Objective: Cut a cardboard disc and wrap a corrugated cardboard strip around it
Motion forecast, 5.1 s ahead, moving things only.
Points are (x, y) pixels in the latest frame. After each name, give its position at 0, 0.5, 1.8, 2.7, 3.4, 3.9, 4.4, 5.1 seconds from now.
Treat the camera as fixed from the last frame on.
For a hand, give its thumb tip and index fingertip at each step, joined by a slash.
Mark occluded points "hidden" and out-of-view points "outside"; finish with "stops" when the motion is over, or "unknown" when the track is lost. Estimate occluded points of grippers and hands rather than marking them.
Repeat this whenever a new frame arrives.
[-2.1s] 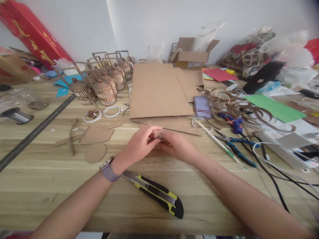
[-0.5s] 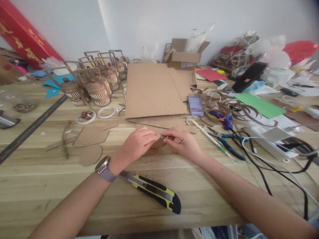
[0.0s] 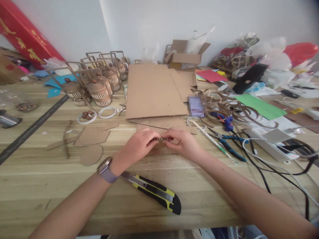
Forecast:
round cardboard disc: (159, 143) (149, 134) hidden (116, 141) stops
corrugated cardboard strip: (162, 139) (161, 145) (156, 132) (109, 123) (105, 133) stops
clear plastic ruler: (162, 126) (162, 126) (162, 126) (161, 125) (164, 144) stops
left hand: (157, 139)/(159, 140) (141, 131)/(146, 123) (129, 137)/(134, 137) (99, 130)/(103, 133) (139, 151)/(144, 145) (139, 153)/(145, 146) (137, 150)/(142, 145) (134, 149)/(142, 146)
right hand: (165, 141)/(160, 142) (172, 137)/(171, 136) (178, 117)/(176, 118) (169, 138)/(167, 135) (185, 148)/(177, 141) (188, 149)/(181, 139) (189, 145)/(181, 139) (196, 144)/(187, 139)

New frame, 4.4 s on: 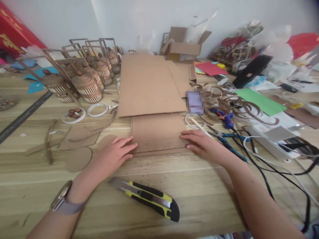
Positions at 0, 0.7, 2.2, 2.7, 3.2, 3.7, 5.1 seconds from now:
right hand: (186, 145)/(179, 138) (194, 144)/(185, 137) stops

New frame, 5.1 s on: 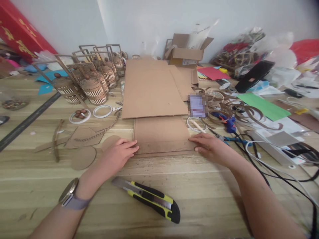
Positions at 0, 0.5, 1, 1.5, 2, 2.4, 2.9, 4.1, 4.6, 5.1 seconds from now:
black and clear pen: hidden hidden hidden hidden hidden hidden (160, 111) (187, 114) (198, 135) (199, 142)
large cardboard sheet: (153, 90) (153, 90) (153, 90) (153, 90) (153, 90) (153, 90) (155, 80) (151, 84) stops
left hand: (132, 152)/(140, 149) (132, 151)/(138, 151) (148, 148)/(165, 152) (151, 152)/(171, 154) (149, 151)/(173, 155) stops
right hand: (196, 147)/(187, 140) (195, 147)/(187, 141) (195, 147)/(187, 141) (194, 146)/(186, 141) (193, 142)/(187, 142) (186, 139)/(182, 138) (167, 104)/(168, 98) (181, 117)/(182, 115) (197, 129)/(192, 134) (182, 144)/(180, 147)

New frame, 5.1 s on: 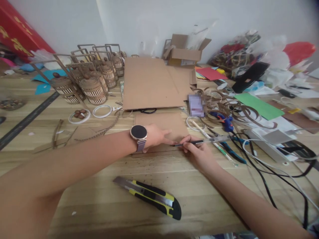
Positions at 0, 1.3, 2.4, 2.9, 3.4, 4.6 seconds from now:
black and clear pen: (198, 141) (198, 144) (173, 158) (207, 165) (192, 152) (192, 153)
left hand: (143, 148)/(177, 144) (141, 148)/(176, 144) (149, 144)/(177, 145) (142, 145)/(177, 144) unknown
right hand: (182, 144)/(180, 146) (182, 148)/(180, 150) (157, 158)/(153, 157) (180, 150)/(173, 151) (180, 148)/(179, 146) (180, 148)/(179, 147)

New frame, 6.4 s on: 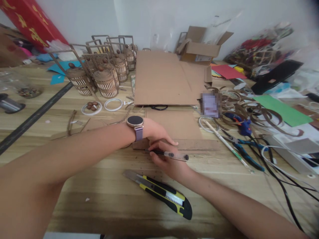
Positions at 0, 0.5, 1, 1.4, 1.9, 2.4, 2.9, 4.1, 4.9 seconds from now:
clear plastic ruler: hidden (177, 145) (177, 145) (176, 145) (176, 144) (175, 144) (175, 144) (173, 130) (173, 139)
black and clear pen: (168, 154) (172, 153) (181, 152) (218, 153) (198, 150) (220, 149) (257, 149) (183, 128) (183, 128)
yellow and black utility knife: (161, 193) (161, 193) (161, 193) (161, 193) (161, 193) (161, 193) (161, 193) (197, 158) (225, 153)
right hand: (152, 152)/(149, 153) (155, 152)/(153, 153) (163, 150)/(161, 153) (195, 149)/(195, 155) (180, 149)/(178, 153) (199, 148)/(200, 153) (227, 139)/(225, 138) (189, 154)/(188, 157) (214, 151)/(211, 145)

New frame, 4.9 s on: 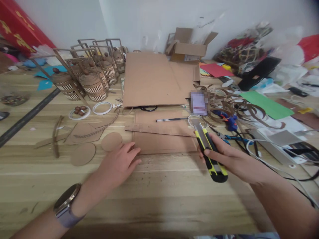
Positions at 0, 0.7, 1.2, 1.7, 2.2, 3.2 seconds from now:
clear plastic ruler: (162, 131) (162, 131) (162, 131) (162, 131) (158, 140) (157, 140)
yellow and black utility knife: (207, 150) (200, 162) (198, 169) (195, 178) (177, 148) (161, 161)
small rectangular cardboard sheet: (162, 133) (159, 140) (160, 140) (160, 140) (160, 141) (159, 138)
left hand: (136, 157)/(139, 151) (132, 168)/(135, 161) (132, 166)/(135, 158) (132, 166)/(135, 159) (150, 138)/(154, 132) (157, 146)/(159, 132)
right hand: (198, 148)/(196, 143) (190, 157)/(189, 154) (187, 163)/(181, 150) (185, 174)/(174, 157) (175, 155)/(176, 155) (162, 162)/(156, 159)

